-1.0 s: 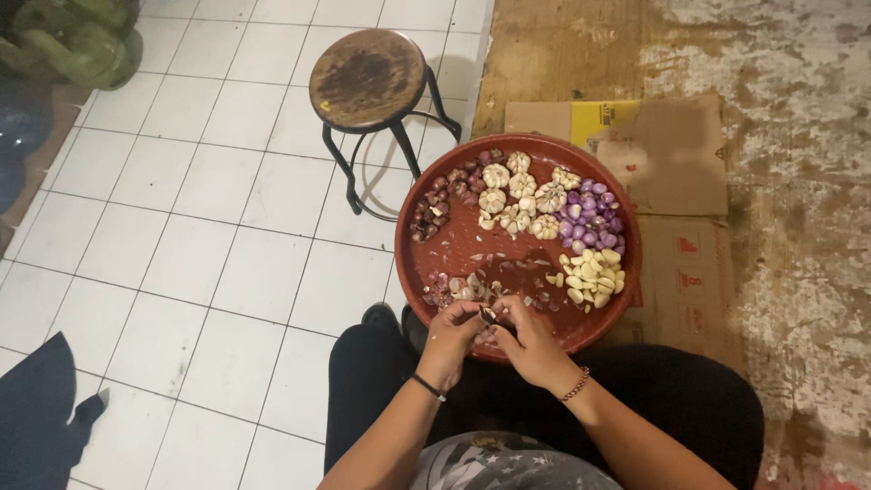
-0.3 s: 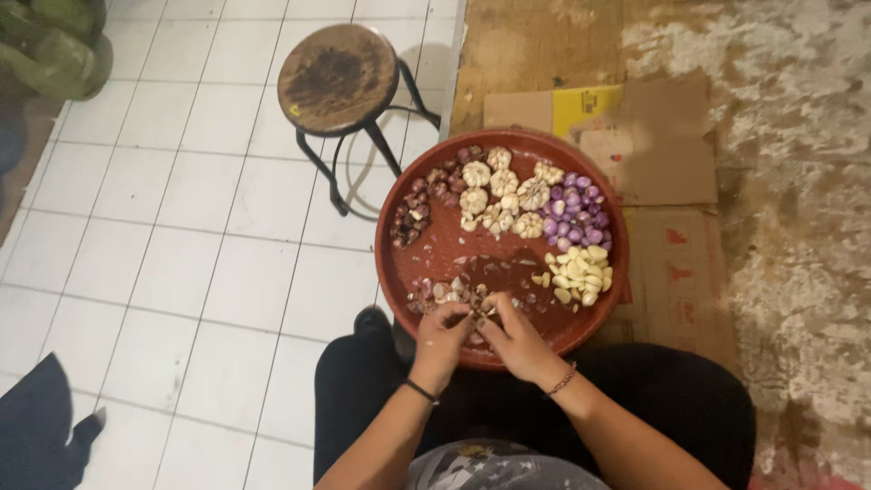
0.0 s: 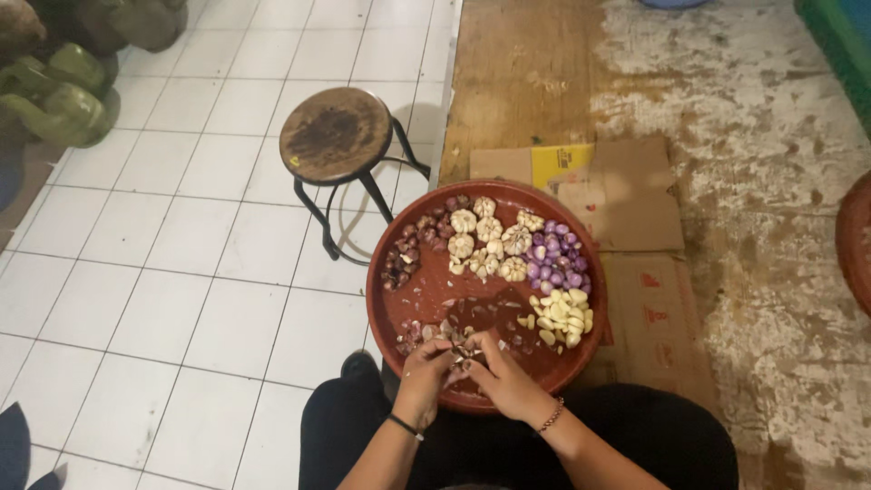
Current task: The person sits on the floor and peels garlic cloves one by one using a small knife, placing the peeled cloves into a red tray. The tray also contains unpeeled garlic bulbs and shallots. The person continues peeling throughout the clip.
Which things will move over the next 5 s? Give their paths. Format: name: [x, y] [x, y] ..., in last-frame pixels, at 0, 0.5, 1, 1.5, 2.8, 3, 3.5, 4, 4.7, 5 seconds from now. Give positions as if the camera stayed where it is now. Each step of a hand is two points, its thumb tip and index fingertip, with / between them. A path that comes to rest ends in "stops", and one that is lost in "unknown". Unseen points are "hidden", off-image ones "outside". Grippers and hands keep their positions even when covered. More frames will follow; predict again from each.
garlic clove: [459, 354] [459, 346] [458, 355] [458, 349] [455, 338] [454, 339] [436, 331] [433, 335] [442, 344] [443, 346]
small knife with black and blue handle: [475, 361] [474, 355] hidden hidden [484, 362] [485, 363] [494, 354] [481, 361] [464, 370] [464, 369]
left hand: [453, 353]/[455, 345] [454, 344]/[456, 340] [452, 355]/[453, 350] [455, 352]/[456, 348] [455, 350]/[450, 330] [455, 348]/[454, 330] [433, 331]/[442, 324] [429, 339]/[429, 323] [438, 351]/[442, 336] [444, 351]/[444, 342]
right hand: [469, 364]/[467, 347] [470, 362]/[468, 343] [468, 359]/[469, 350] [465, 355]/[467, 349] [474, 336]/[463, 338] [474, 337]/[462, 339] [481, 330]/[472, 327] [474, 349]/[465, 337] [459, 369]/[453, 342] [460, 369]/[453, 345]

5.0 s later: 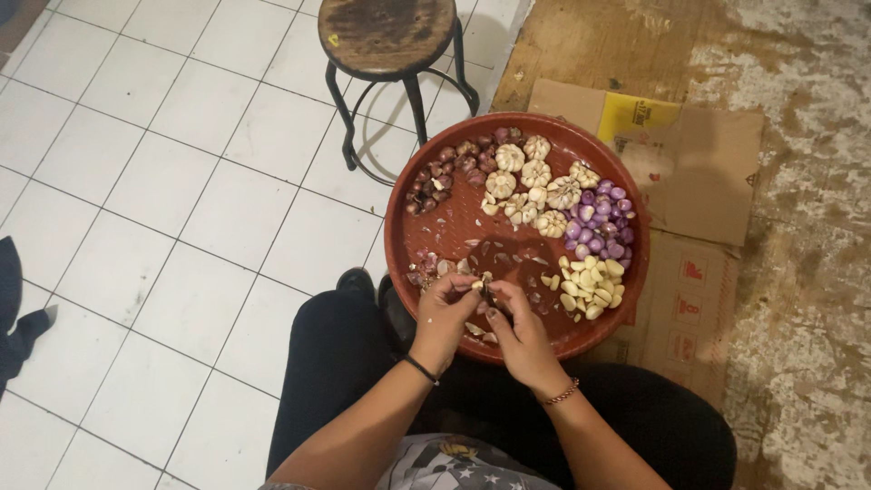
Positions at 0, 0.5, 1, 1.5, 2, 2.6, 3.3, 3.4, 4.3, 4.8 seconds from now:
garlic clove: [478, 286] [479, 286] [479, 290] [481, 291] [487, 297] [469, 304] [451, 298] [447, 299] [457, 294] [455, 294]
small knife with black and blue handle: [495, 314] [501, 333] [503, 334] [505, 341] [503, 340] [488, 355] [469, 347] [469, 350] [474, 316] [477, 313]
left hand: [476, 290]/[478, 281] [473, 293]/[479, 279] [471, 296]/[476, 284] [473, 298]/[480, 286] [481, 299]/[483, 291] [462, 306]/[468, 292] [447, 306]/[454, 287] [441, 306]/[449, 287] [454, 301]/[454, 289] [452, 300]/[454, 288]
right hand: [491, 314]/[489, 287] [496, 314]/[491, 287] [500, 313]/[494, 294] [504, 316]/[499, 293] [501, 315]/[497, 304] [484, 330]/[481, 299] [465, 325]/[459, 297] [466, 327]/[460, 301] [473, 322]/[470, 299] [475, 318]/[469, 299]

